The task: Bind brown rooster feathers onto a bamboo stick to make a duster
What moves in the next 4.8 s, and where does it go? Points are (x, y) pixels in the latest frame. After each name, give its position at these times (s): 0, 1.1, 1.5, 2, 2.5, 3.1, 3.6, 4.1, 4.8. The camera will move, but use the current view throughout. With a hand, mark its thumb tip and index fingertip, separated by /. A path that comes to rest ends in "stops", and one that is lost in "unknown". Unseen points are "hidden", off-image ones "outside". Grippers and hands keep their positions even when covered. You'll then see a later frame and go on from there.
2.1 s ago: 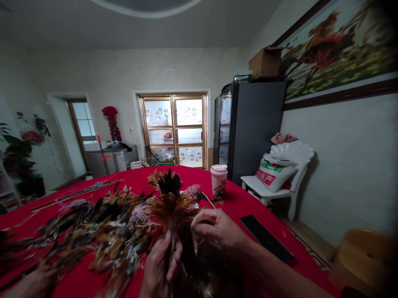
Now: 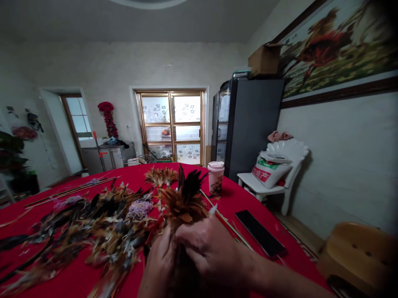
brown and black feather duster on bamboo stick: (183, 209) (187, 215) (185, 214) (188, 213) (169, 204) (172, 204) (177, 209) (170, 206) (160, 202)
thin pale binding thread: hidden hidden hidden (267, 241) (242, 202) (265, 237) (180, 251) (183, 242) (176, 227)
left hand: (176, 230)/(182, 225) (177, 230)/(183, 219) (177, 233)/(179, 223) (178, 233)/(184, 227) (168, 228)/(167, 241) (167, 224)/(169, 247) (173, 230)/(173, 225) unknown
right hand: (188, 250)/(188, 254) (190, 261)/(192, 266) (212, 230)/(200, 226) (228, 199)/(226, 208) (254, 186)/(258, 193) (185, 237)/(184, 244) (184, 256)/(190, 272) (189, 243)/(186, 258) (186, 254)/(177, 254)

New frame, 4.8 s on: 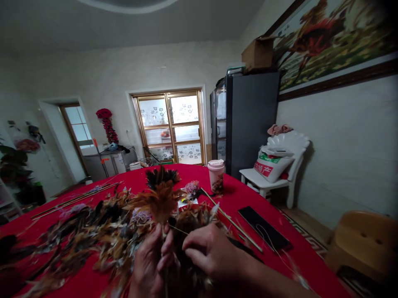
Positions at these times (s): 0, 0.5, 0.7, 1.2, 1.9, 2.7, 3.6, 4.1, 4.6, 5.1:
brown and black feather duster on bamboo stick: (160, 205) (152, 203) (152, 203) (169, 207) (182, 210) (183, 212) (187, 215) (186, 214) (182, 210) (172, 205)
thin pale binding thread: (178, 229) (262, 232) (262, 232) (262, 232) (262, 232) (262, 232) (262, 232) (262, 232) (262, 232) (186, 231)
single brown rooster feather: hidden hidden (192, 220) (214, 210) (193, 245) (188, 237) hidden hidden hidden hidden
left hand: (166, 226)/(168, 235) (158, 224)/(158, 231) (157, 223)/(159, 234) (169, 226)/(171, 240) (179, 237)/(176, 236) (181, 232)/(188, 243) (187, 236)/(191, 257) (187, 235)/(193, 255) (182, 233)/(185, 251) (178, 233)/(178, 248)
right hand: (189, 255)/(181, 256) (188, 250)/(191, 256) (197, 227)/(203, 235) (217, 199)/(229, 212) (200, 247)/(208, 249) (189, 231)/(188, 231) (189, 237)/(186, 240) (193, 234)/(189, 239) (196, 221)/(195, 222) (197, 237)/(189, 245)

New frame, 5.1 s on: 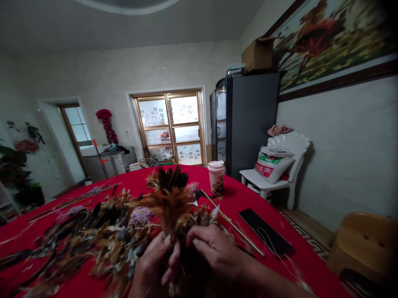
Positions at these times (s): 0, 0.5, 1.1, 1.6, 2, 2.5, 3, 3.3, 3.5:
brown and black feather duster on bamboo stick: (170, 209) (190, 223) (209, 260) (186, 228) (168, 205) (121, 195) (151, 202) (153, 204) (154, 205)
thin pale binding thread: (184, 235) (183, 253) (203, 252) (211, 231) (216, 220) (220, 210) (217, 214) (216, 217) (219, 239)
left hand: (176, 238)/(176, 253) (184, 252)/(182, 245) (201, 284)/(204, 284) unknown
right hand: (196, 242)/(188, 250) (194, 271)/(188, 284) (219, 249)/(218, 257) unknown

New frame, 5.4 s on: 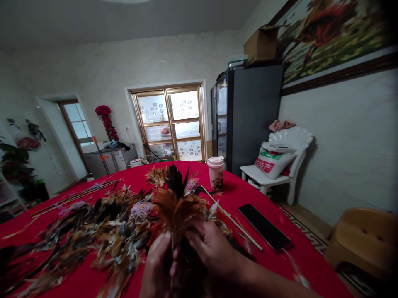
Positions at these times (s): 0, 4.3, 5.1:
left hand: (174, 241)/(174, 237) (182, 235)/(187, 248) (179, 231)/(184, 259)
right hand: (186, 231)/(182, 241) (187, 237)/(184, 234) (185, 224)/(182, 225)

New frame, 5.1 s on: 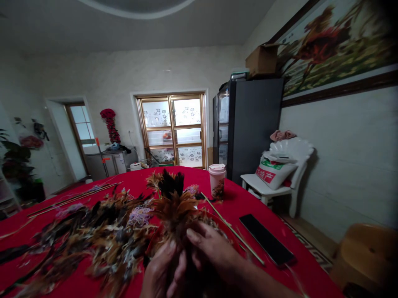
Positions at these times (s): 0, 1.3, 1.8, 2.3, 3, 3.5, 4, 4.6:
brown and black feather duster on bamboo stick: (176, 214) (210, 268) (233, 284) (182, 214) (144, 201) (155, 202) (184, 208) (185, 211)
thin pale binding thread: hidden (202, 248) (204, 254) hidden hidden (168, 258) hidden hidden
left hand: (179, 239)/(183, 269) (202, 278)/(201, 278) (207, 293)/outside (171, 237)/(172, 233) (152, 226)/(150, 240) (160, 232)/(158, 227) (178, 231)/(180, 222) (179, 232)/(183, 230)
right hand: (186, 232)/(182, 233) (217, 238)/(209, 244) (206, 239)/(203, 244) (187, 286)/(185, 290) unknown

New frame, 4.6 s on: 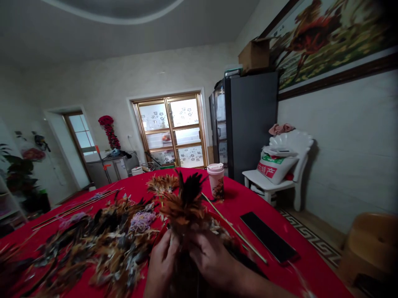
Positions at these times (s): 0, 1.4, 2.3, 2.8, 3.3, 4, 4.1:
brown and black feather duster on bamboo stick: (183, 214) (184, 218) (177, 218) (160, 211) (151, 207) stops
thin pale binding thread: hidden hidden (218, 286) (190, 282) (184, 278) (182, 276) (183, 279)
single brown rooster feather: hidden hidden hidden hidden hidden (200, 265) (197, 275)
left hand: (177, 235)/(183, 233) (186, 245)/(191, 273) (181, 256)/(177, 245) (165, 238)/(168, 250) (158, 234)/(160, 250) stops
right hand: (189, 244)/(182, 255) (188, 241)/(182, 235) (197, 239)/(194, 248) (213, 220)/(213, 224) (206, 296)/(195, 284) (213, 249)/(203, 248) (212, 269)/(199, 265)

